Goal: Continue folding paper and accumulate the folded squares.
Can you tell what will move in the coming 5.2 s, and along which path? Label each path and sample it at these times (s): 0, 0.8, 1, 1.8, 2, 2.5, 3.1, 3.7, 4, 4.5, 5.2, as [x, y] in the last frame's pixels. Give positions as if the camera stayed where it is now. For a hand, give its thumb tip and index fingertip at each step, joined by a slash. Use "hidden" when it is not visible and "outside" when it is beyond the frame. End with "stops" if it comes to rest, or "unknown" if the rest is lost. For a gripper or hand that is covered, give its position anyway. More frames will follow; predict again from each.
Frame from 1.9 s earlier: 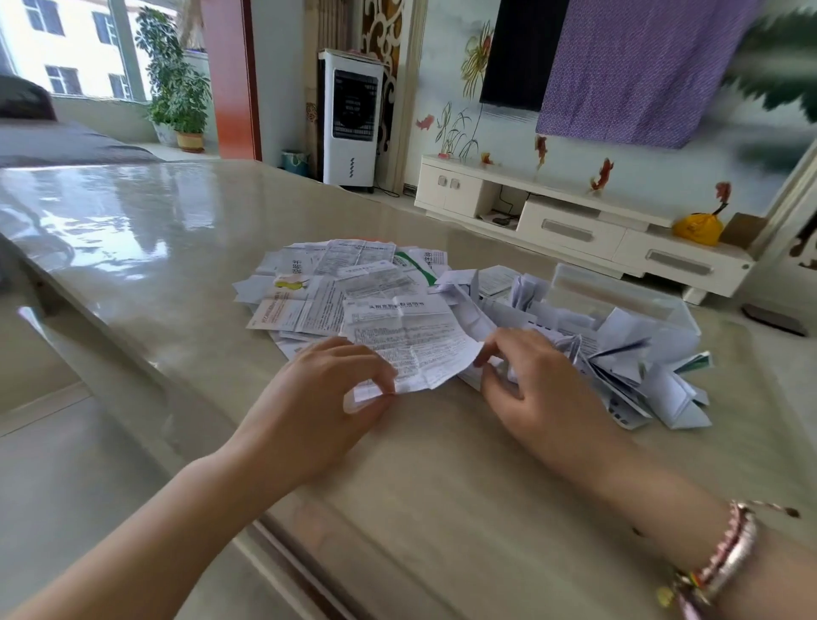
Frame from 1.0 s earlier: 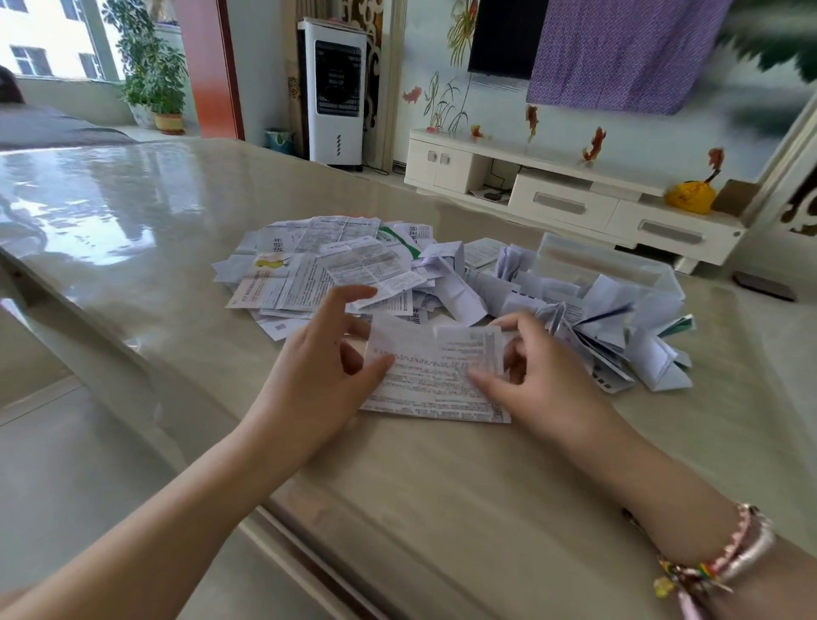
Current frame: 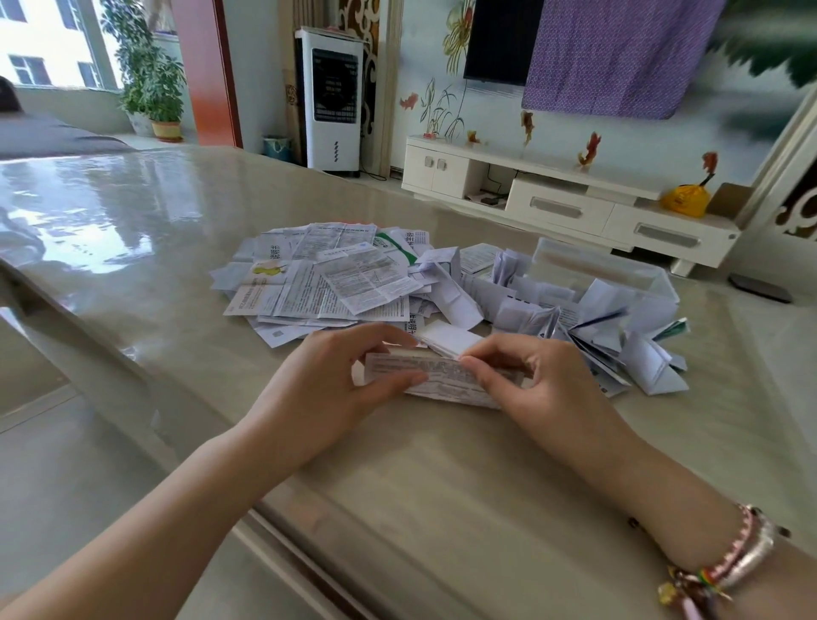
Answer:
white printed leaflet with bold heading: [440, 377] [433, 381] [435, 367] [463, 366] [448, 360] [448, 319] [452, 319] stops
small white printed leaflet: [366, 277] [366, 277] [366, 277] [366, 277] [366, 277] [367, 270] [374, 293] [367, 310] [397, 341] [419, 355] [420, 379]
left hand: [423, 372]/[416, 344] [429, 397]/[421, 378] [423, 376]/[423, 380] [430, 331]/[450, 362] [415, 337]/[435, 351] [368, 297]/[380, 297] [382, 337]/[376, 320] [368, 348]/[369, 353] [368, 343]/[373, 344] [396, 363]/[392, 317] [418, 400]/[414, 368]
right hand: [459, 364]/[457, 373] [455, 393]/[447, 384] [478, 366]/[462, 360] [441, 376]/[426, 343] [435, 386]/[422, 339] [484, 351]/[450, 323] [442, 356]/[440, 313] [430, 385]/[415, 369] [432, 383]/[418, 381] [464, 351]/[439, 351] [438, 401]/[430, 373]

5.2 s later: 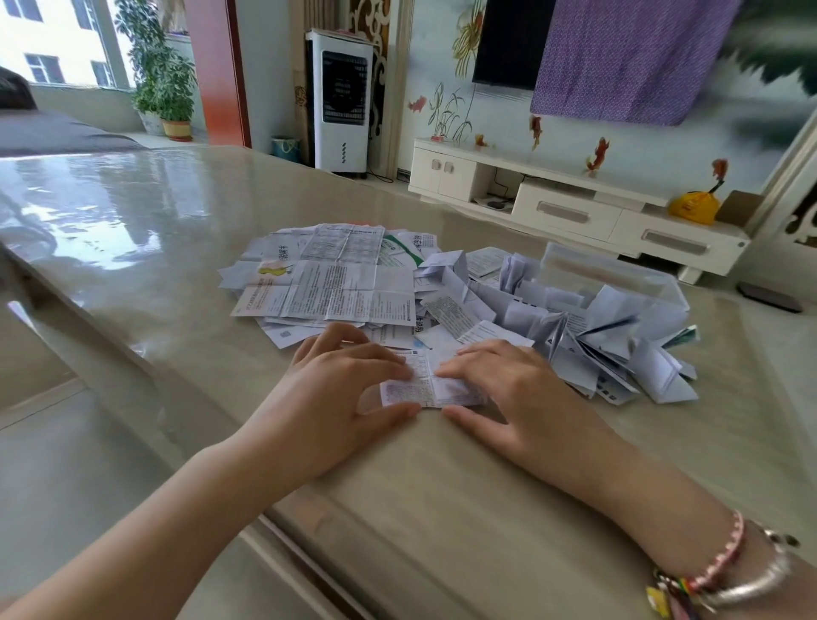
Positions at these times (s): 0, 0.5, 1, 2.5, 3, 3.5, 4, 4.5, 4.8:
small white printed leaflet: [428, 382] [433, 375] [436, 387] [441, 385] [481, 385] stops
leaflet with yellow logo and blank back: [325, 291] [325, 291] [325, 291] [325, 291] [325, 291] [330, 293] [365, 312] [359, 328] [368, 330]
left hand: [425, 404]/[420, 371] [412, 364]/[398, 386] [421, 383]/[416, 334] [425, 375]/[431, 382] [400, 342]/[393, 334] [400, 345]/[378, 313] [380, 335]/[384, 325] [333, 362]/[362, 319] [335, 354]/[339, 306]
right hand: [445, 405]/[436, 376] [448, 389]/[438, 376] [451, 384]/[453, 360] [447, 372]/[462, 342] [487, 371]/[489, 371] [494, 368]/[509, 366] [490, 349]/[506, 350] [453, 379]/[444, 381] [452, 378]/[433, 368]

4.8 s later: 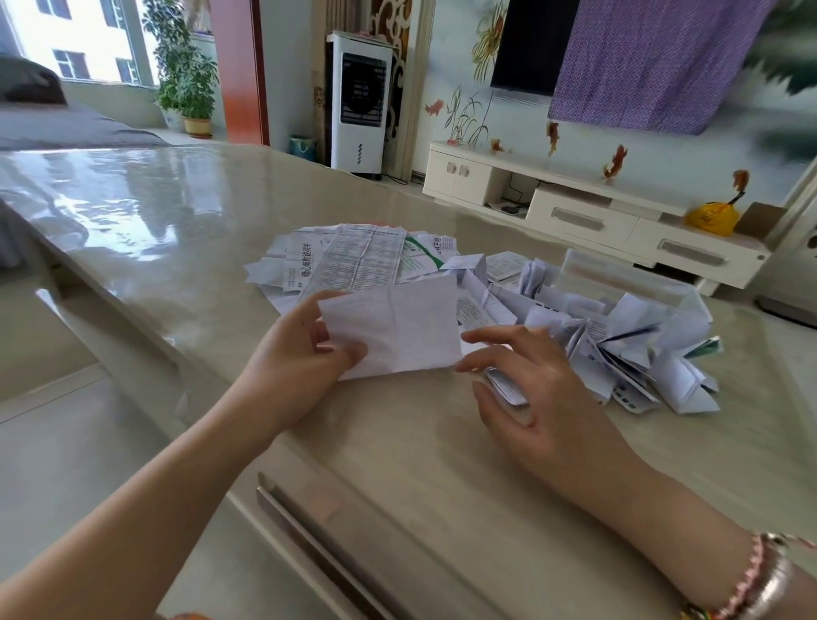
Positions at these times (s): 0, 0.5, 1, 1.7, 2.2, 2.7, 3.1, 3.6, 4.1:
leaflet with yellow logo and blank back: [393, 329] [417, 375] [418, 391] [441, 385] [438, 395] [432, 396] [436, 378] [465, 362] [462, 372]
left hand: [359, 352]/[366, 304] [394, 380]/[388, 306] [423, 426]/[422, 390] [422, 380]/[423, 336] [428, 404]/[430, 384] [428, 406]/[427, 386] [414, 372]/[424, 369] [457, 375]/[454, 343] [435, 349]/[440, 370]
right hand: [477, 379]/[457, 369] [436, 429]/[418, 376] [442, 428]/[424, 393] [464, 386]/[466, 377] [454, 421]/[448, 392] [452, 418]/[441, 390] [452, 400]/[442, 380] [454, 373]/[444, 370] [485, 364]/[496, 354]

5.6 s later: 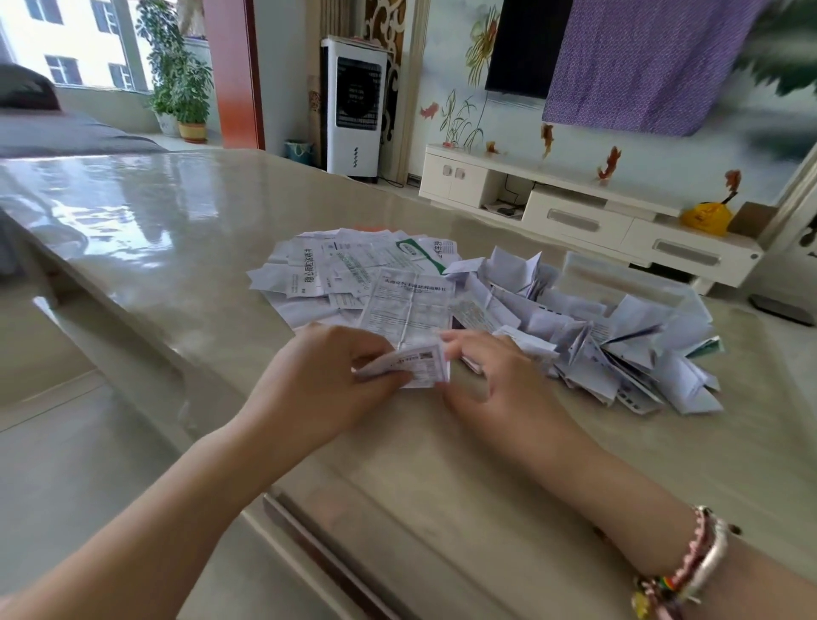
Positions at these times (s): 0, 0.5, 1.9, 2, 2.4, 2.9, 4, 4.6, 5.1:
long leaflet with dense printed tables: [406, 327] [415, 310] [411, 363] [409, 360] [415, 366] [412, 378] [432, 377] [472, 217] hidden
left hand: [408, 370]/[387, 377] [391, 351]/[389, 338] [394, 357]/[387, 378] [406, 349]/[388, 367] [386, 350]/[377, 295] [401, 373]/[396, 351] [434, 362]/[395, 387] [379, 295]/[384, 289] [379, 289]/[383, 289]
right hand: [434, 383]/[427, 366] [456, 337]/[465, 350] [426, 366]/[431, 370] [432, 357]/[441, 364] [440, 365]/[459, 330] [419, 402]/[412, 362] [454, 346]/[465, 326] [501, 226]/[483, 218] [501, 220]/[489, 219]

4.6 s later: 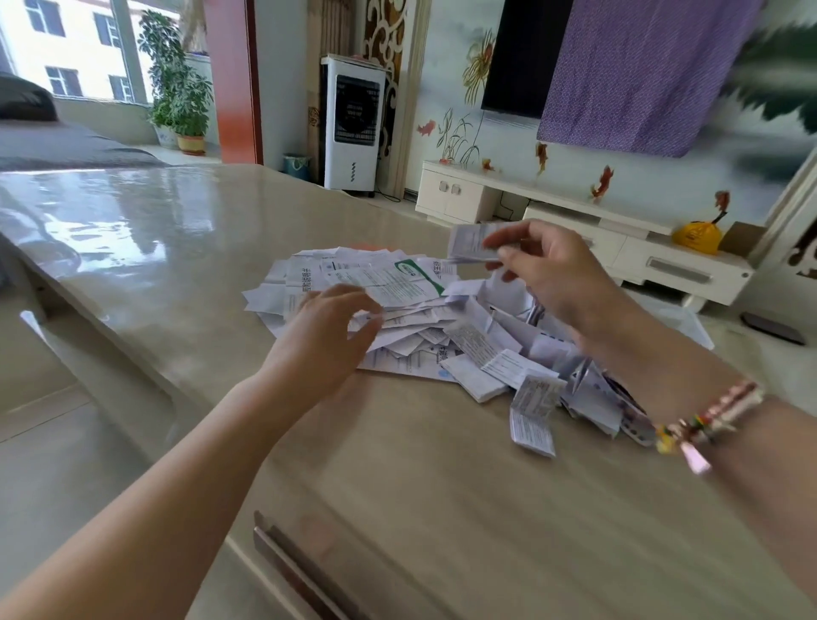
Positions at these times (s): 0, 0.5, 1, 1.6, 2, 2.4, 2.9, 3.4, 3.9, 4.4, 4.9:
leaflet with green stripe: [382, 281] [380, 275] [397, 329] [418, 361] [402, 376] [406, 395] [409, 401] [414, 388] [412, 396] [406, 382] [430, 382]
left hand: [378, 318]/[383, 312] [378, 311]/[381, 310] [365, 348]/[367, 346] [418, 451]/[407, 358] [378, 375]/[375, 357] [389, 402]/[388, 356] [415, 420]/[405, 397] [391, 373]/[385, 356] [390, 387]/[395, 376] [390, 380]/[385, 341] [400, 392]/[399, 386]
right hand: [503, 250]/[485, 242] [501, 241]/[489, 240] [419, 369]/[410, 320] [426, 393]/[440, 402] [427, 367]/[426, 364] [433, 392]/[442, 338] [418, 422]/[415, 391] [440, 380]/[449, 390] [421, 410]/[424, 384] [434, 393]/[430, 390] [427, 379]/[431, 348]

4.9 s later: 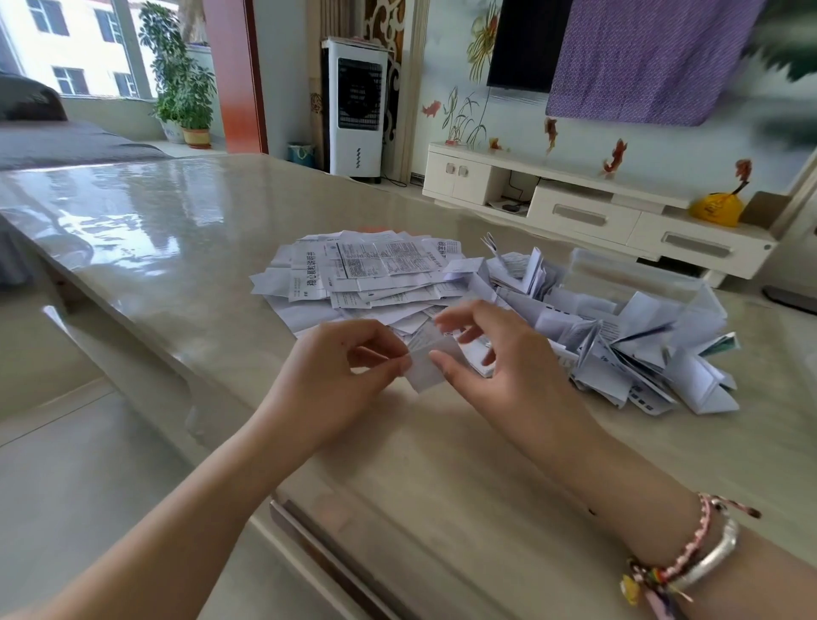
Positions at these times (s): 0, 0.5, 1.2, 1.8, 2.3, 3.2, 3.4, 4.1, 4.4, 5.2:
leaflet with green stripe: [433, 357] [436, 339] [479, 226] [479, 244] stops
white leaflet with boxed black text: [382, 260] [382, 260] [382, 260] [382, 260] [374, 276] [381, 310] [380, 319] [367, 288] [388, 313] [397, 342]
left hand: [404, 369]/[403, 363] [413, 356]/[410, 344] [395, 294]/[390, 292] [383, 295]/[376, 308] [363, 314]/[338, 264] [328, 313]/[345, 307] [365, 353]/[376, 315] [362, 323]/[369, 287] [378, 348]/[367, 275] [367, 352]/[380, 344]
right hand: [430, 354]/[433, 324] [440, 335]/[439, 344] [494, 262]/[479, 238] [479, 272]/[455, 251] [436, 326]/[407, 318] [435, 340]/[417, 313] [424, 347]/[407, 326] [432, 307]/[462, 272] [419, 315]/[440, 282] [427, 345]/[409, 342]

